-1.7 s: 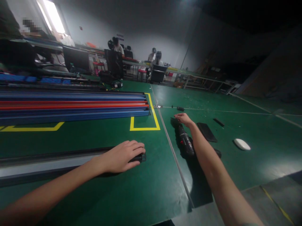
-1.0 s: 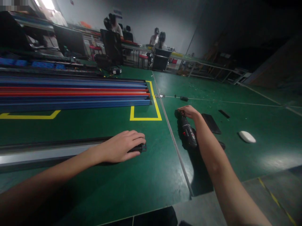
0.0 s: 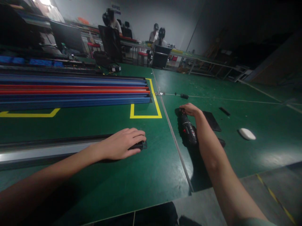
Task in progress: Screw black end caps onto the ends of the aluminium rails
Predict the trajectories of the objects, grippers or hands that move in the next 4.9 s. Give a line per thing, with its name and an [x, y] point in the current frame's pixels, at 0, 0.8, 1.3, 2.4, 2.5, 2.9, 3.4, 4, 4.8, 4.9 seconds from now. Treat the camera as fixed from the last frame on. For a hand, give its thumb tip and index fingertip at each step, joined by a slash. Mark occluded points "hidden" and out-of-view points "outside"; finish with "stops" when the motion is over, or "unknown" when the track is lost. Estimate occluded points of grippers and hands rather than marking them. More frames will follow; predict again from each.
black cordless drill: [190, 132] [190, 132] [190, 132] [195, 139] [198, 137] [202, 144] [196, 135] [187, 136] [184, 139] [184, 139]
left hand: [140, 151]/[145, 143] [140, 150]/[145, 142] [140, 150]/[145, 143] [136, 152]/[141, 144] [135, 152]/[138, 145] [132, 140]/[135, 143] [132, 139]/[134, 144] [133, 138]/[137, 143] stops

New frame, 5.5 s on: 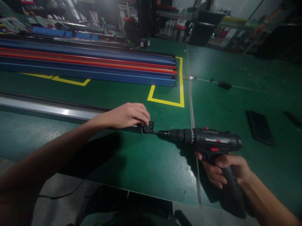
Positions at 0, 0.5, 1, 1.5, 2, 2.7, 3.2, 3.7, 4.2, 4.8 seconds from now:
right hand: [219, 164]/[200, 158] [217, 163]/[199, 158] [215, 163]/[198, 158] [211, 160]/[194, 157] [211, 163]/[199, 161] stops

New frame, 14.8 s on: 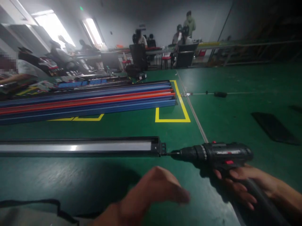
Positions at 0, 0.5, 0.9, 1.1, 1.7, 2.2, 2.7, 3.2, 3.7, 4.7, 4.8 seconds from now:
left hand: [168, 223]/[182, 197] [155, 159]/[162, 140] [156, 157]/[162, 139] [156, 156]/[161, 139] [156, 156]/[162, 139] [157, 156]/[161, 138] [157, 156]/[161, 138] [157, 156]/[162, 138] [157, 155]/[163, 136] stops

